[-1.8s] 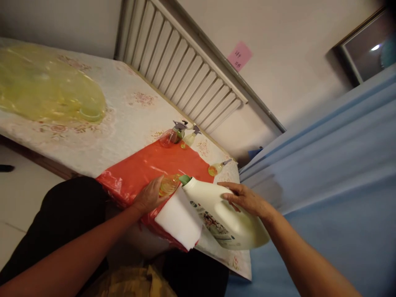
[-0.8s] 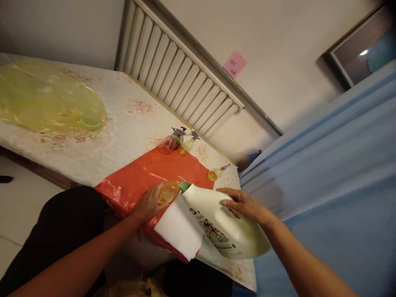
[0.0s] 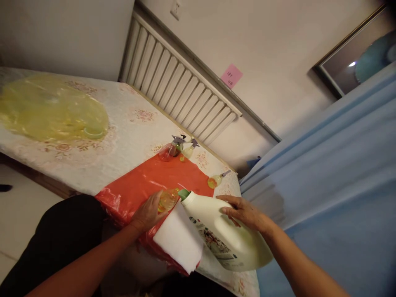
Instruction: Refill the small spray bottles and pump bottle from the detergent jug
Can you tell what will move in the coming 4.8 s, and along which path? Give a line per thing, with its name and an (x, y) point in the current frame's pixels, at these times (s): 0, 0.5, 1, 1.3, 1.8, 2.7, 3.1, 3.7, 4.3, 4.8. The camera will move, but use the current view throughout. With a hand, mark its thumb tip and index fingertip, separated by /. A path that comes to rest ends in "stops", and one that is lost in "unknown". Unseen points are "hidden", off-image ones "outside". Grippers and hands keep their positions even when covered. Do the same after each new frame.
white detergent jug: (226, 233) (227, 233) (227, 234) (227, 234) (224, 236) (195, 175) (171, 164) (157, 166) stops
right hand: (220, 209)/(214, 201) (220, 209)/(213, 202) (220, 209)/(213, 201) (220, 208)/(213, 201) (219, 214)/(212, 207) (210, 176)/(210, 171) (187, 167)/(187, 162) (186, 179)/(187, 171) (205, 207)/(204, 205) (198, 206)/(201, 204)

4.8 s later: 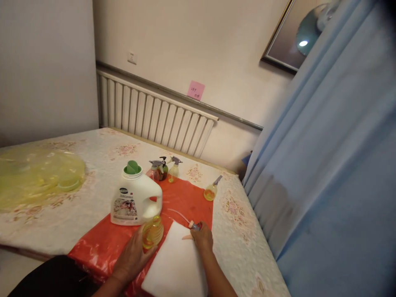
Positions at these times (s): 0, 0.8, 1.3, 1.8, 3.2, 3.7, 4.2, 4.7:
gray and peach spray head: (196, 228) (200, 217) (198, 218) (179, 205) (145, 215) (149, 218) stops
right hand: (194, 229)/(197, 225) (199, 217)/(200, 219) (201, 218)/(203, 220) (185, 207)/(187, 210) (153, 222)/(154, 221) (165, 213)/(164, 205) (150, 224)/(152, 216) (149, 226)/(151, 215)

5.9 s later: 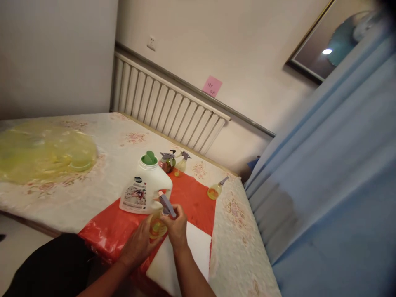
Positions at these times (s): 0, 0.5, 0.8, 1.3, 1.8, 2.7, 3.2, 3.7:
amber-yellow spray bottle: (158, 225) (159, 225) (157, 224) (158, 225) (157, 226) (169, 219) (198, 203) (199, 204)
gray and peach spray head: (166, 205) (168, 203) (168, 206) (169, 205) (171, 205) (189, 202) (208, 189) (207, 190)
right hand: (162, 216)/(167, 210) (163, 215)/(163, 206) (163, 214)/(164, 207) (164, 215)/(164, 204) (164, 216)/(167, 207) (176, 210)/(178, 210) (200, 197)/(202, 196) (206, 218)/(203, 216)

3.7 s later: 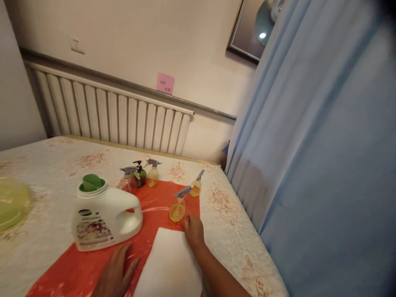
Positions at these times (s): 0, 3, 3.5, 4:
amber-yellow spray bottle: (177, 210) (182, 183) (185, 181) (185, 182)
gray and peach spray head: (183, 193) (182, 168) (186, 168) (189, 170)
left hand: (134, 258)/(130, 246) (185, 186)/(180, 180) (188, 185)/(184, 180) (186, 185)/(183, 180)

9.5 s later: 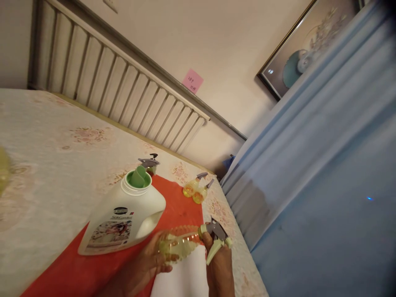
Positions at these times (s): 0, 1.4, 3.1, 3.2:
pale yellow-green spray bottle: (179, 243) (177, 242) hidden (165, 259)
gray and pale green spray head: (216, 233) (253, 235) (175, 227) (172, 228)
left hand: (168, 250)/(174, 236) (160, 239)/(169, 240) unknown
right hand: (202, 230)/(201, 227) (236, 224)/(239, 223) (181, 231)/(177, 227) (179, 231)/(175, 227)

